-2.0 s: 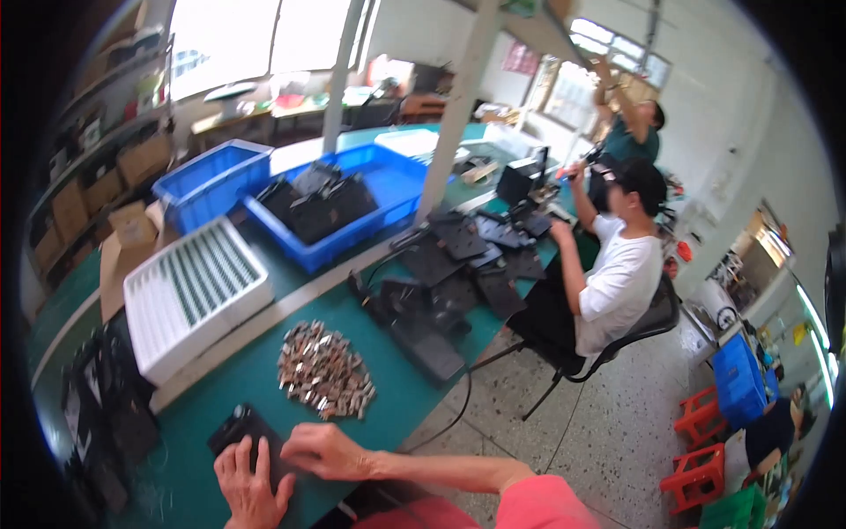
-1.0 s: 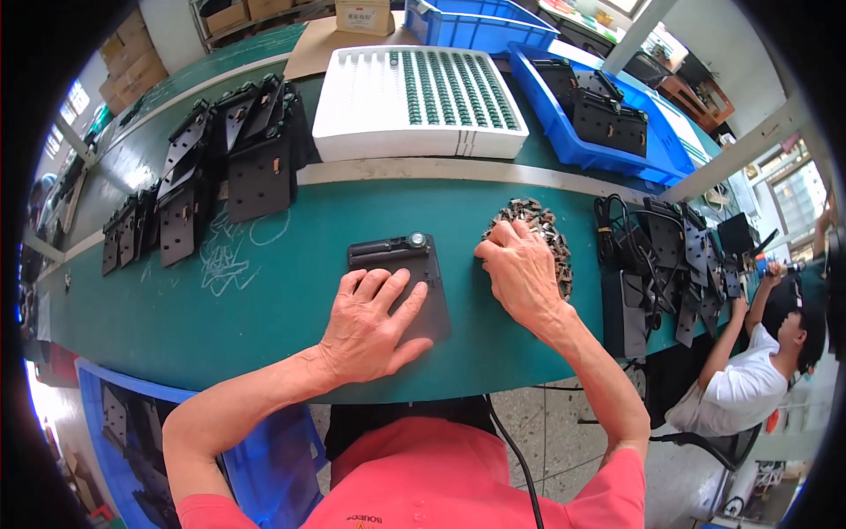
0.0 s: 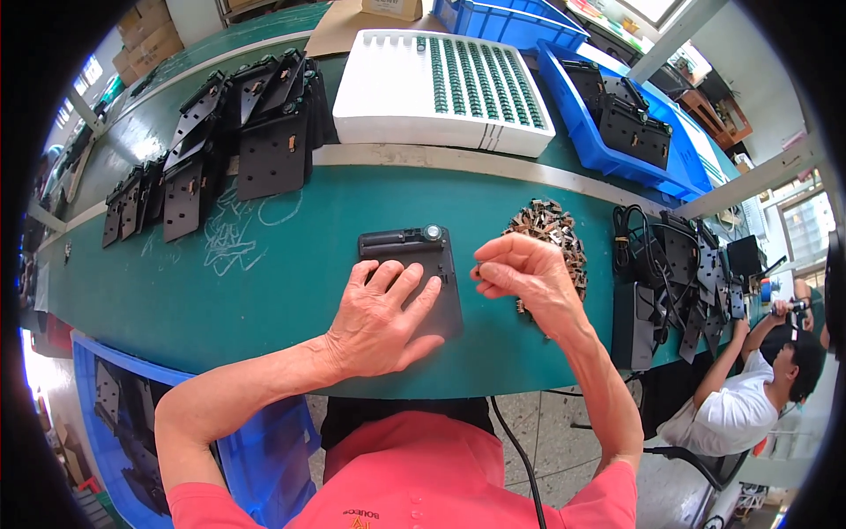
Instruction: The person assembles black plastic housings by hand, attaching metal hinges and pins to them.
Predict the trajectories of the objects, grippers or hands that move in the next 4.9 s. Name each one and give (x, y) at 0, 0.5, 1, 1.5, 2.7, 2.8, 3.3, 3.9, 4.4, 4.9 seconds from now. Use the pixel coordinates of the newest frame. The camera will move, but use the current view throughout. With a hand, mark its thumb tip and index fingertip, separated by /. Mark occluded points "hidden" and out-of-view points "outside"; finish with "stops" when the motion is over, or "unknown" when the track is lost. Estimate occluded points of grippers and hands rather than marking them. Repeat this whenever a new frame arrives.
black plastic housing: (411, 282) (411, 282) (411, 282) (411, 282) (411, 282) (411, 282) (411, 282) (424, 276) (537, 252) (716, 230)
small copper and silver hinge: (476, 272) (459, 284) (464, 278) (459, 282) (449, 281) (450, 282) (451, 281) (443, 262) (556, 232) (737, 224)
left hand: (431, 341)/(433, 285) (433, 341)/(434, 283) (436, 340)/(435, 282) (427, 349)/(430, 295) (428, 352)/(437, 300) (428, 352)/(439, 301) (425, 348)/(439, 298) (417, 338)/(432, 278) (409, 291)/(401, 245) (402, 293)/(401, 256)
right hand: (482, 267)/(476, 259) (464, 291)/(456, 272) (468, 285)/(464, 270) (466, 291)/(463, 276) (459, 291)/(458, 277) (462, 292)/(459, 279) (477, 297)/(480, 270) (468, 314)/(458, 291) (580, 285)/(565, 264) (749, 277)/(743, 261)

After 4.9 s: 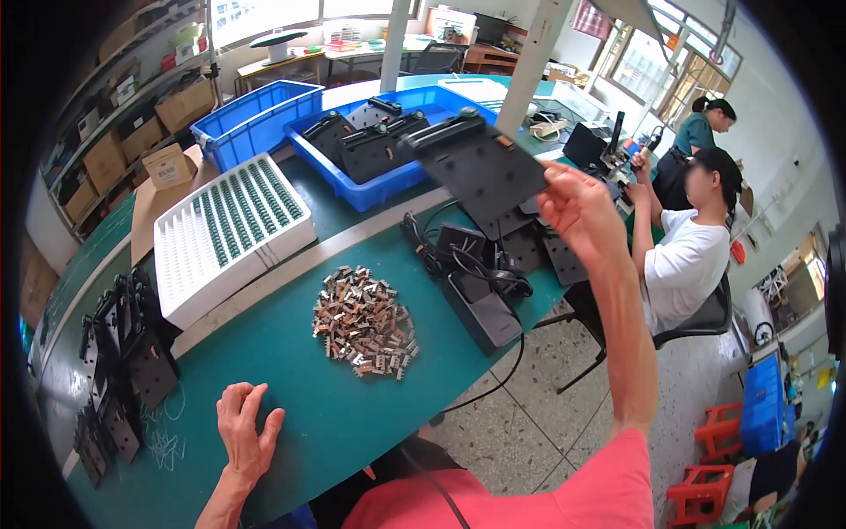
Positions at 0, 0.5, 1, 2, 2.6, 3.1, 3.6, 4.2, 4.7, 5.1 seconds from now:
black plastic housing: (478, 169) (569, 185) (564, 189) (548, 191) hidden hidden hidden hidden hidden hidden
left hand: (281, 415)/(262, 391) (275, 418)/(258, 394) (276, 421)/(256, 398) (289, 415)/(272, 393) (283, 402)/(268, 384) (126, 396)/(115, 384) (158, 416)/(142, 396) unknown
right hand: (550, 173)/(536, 165) (597, 193)/(594, 191) (584, 203)/(583, 205) (364, 431)/(351, 424) (332, 422)/(322, 419) (338, 423)/(327, 417) (332, 429)/(322, 425) (345, 409)/(334, 406) stops

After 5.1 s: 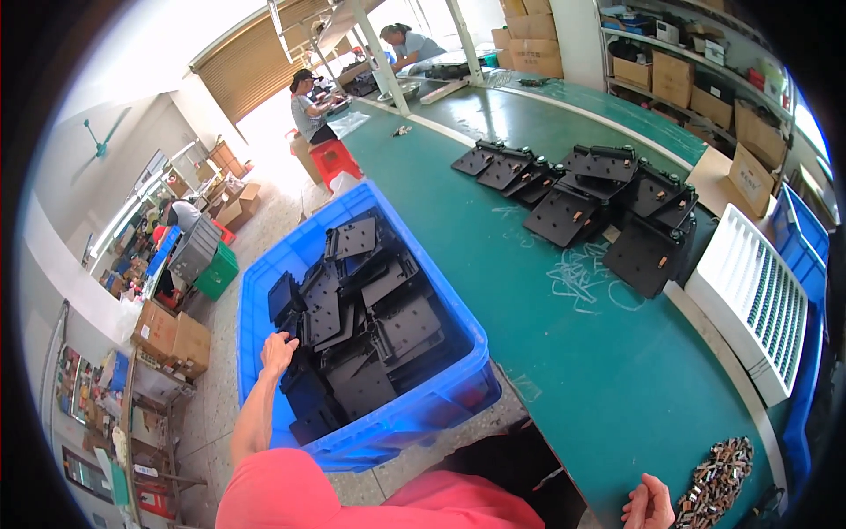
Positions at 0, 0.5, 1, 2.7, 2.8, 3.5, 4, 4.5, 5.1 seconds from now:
black plastic housing: (284, 300) (277, 307) (576, 346) (632, 457) (633, 461) (653, 448) (654, 451) (661, 408) (663, 423)
left hand: (296, 342)/(288, 338) (258, 333)/(257, 340) (542, 291)/(545, 302) (621, 415)/(632, 408) (622, 419)/(632, 413) (612, 442)/(621, 418) (581, 489)/(659, 435) (635, 430)/(654, 392) (624, 410)/(628, 375)
right hand: (643, 487)/(645, 475) (641, 486)/(644, 474) (635, 481)/(644, 464) (643, 481)/(689, 446) (646, 483)/(692, 448) (681, 462)/(700, 434) (679, 455)/(699, 426) (679, 432)/(712, 401) (679, 447)/(702, 421)

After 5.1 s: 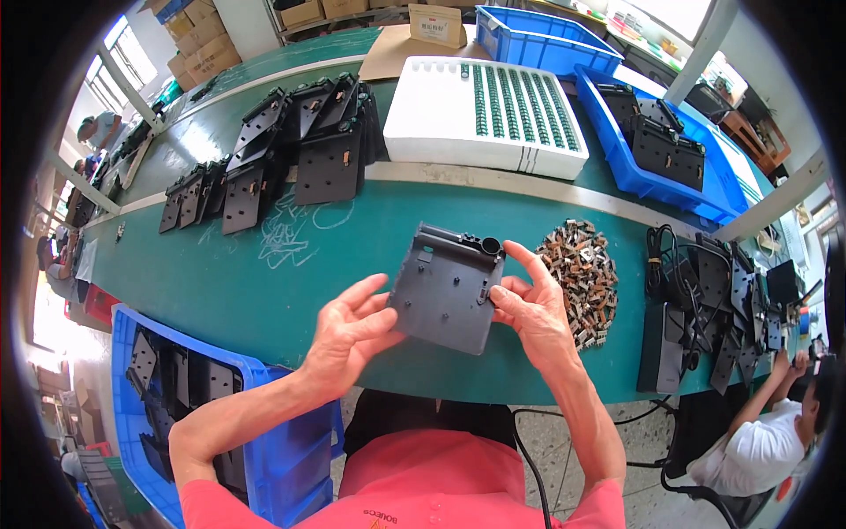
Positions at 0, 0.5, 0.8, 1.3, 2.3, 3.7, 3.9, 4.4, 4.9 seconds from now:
small round green and silver part: hidden hidden hidden hidden (474, 75) (488, 235) (487, 235) (495, 229) (502, 227)
left hand: (393, 313)/(388, 276) (459, 345)/(468, 288) (461, 330)/(471, 288) (465, 349)/(477, 306) (466, 351)/(478, 307) (458, 334)/(474, 293) stops
right hand: (493, 290)/(505, 248) (487, 268)/(493, 232) (504, 219)/(499, 216) (479, 75)/(477, 72) (477, 77)/(480, 73) (495, 228)/(486, 224) (492, 228)/(486, 224) (494, 240)/(491, 223) (501, 237)/(493, 221)

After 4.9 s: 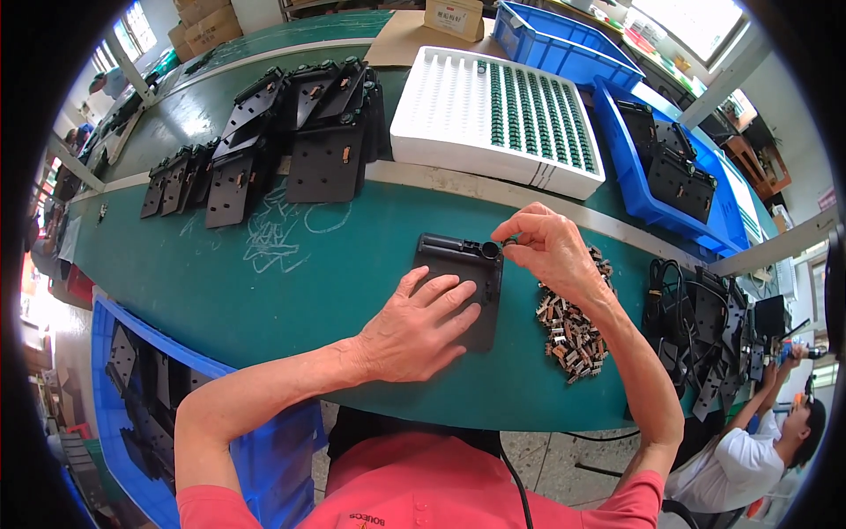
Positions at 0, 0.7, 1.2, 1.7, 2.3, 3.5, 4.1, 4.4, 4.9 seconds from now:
small round green and silver part: (509, 243) (504, 242) (493, 248) stops
right hand: (508, 254)/(501, 236) (506, 258)/(490, 224) (496, 260)/(481, 226) (498, 260)/(483, 230) (501, 257)/(490, 233) (502, 255)/(492, 241) (503, 250)/(494, 242) stops

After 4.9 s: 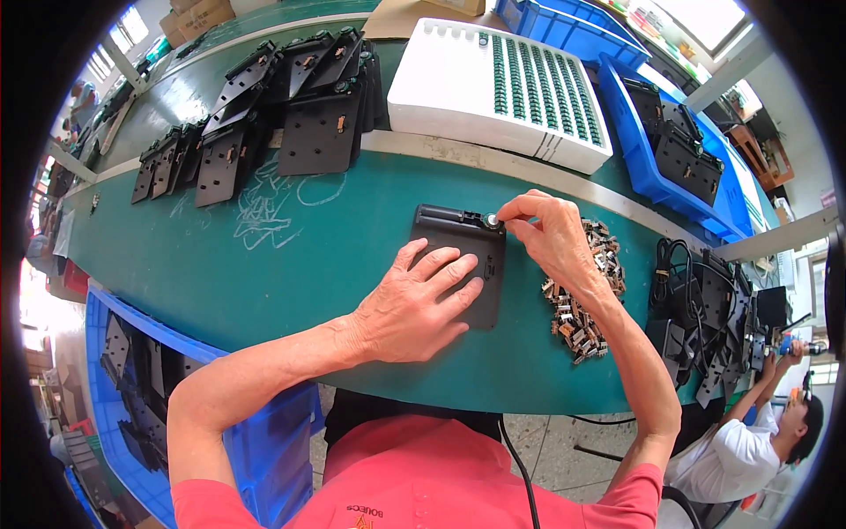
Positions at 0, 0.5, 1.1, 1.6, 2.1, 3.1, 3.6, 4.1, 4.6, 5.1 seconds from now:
small copper and silver hinge: hidden hidden hidden hidden (539, 253) (505, 267) (494, 266) stops
right hand: (511, 223)/(503, 216) (513, 223)/(504, 215) (560, 245)/(552, 236) (551, 254)/(548, 246) (544, 245)/(542, 241) (506, 283)/(499, 258) (496, 281)/(494, 257) (490, 278)/(491, 257) (493, 280)/(493, 260) (495, 277)/(497, 264)

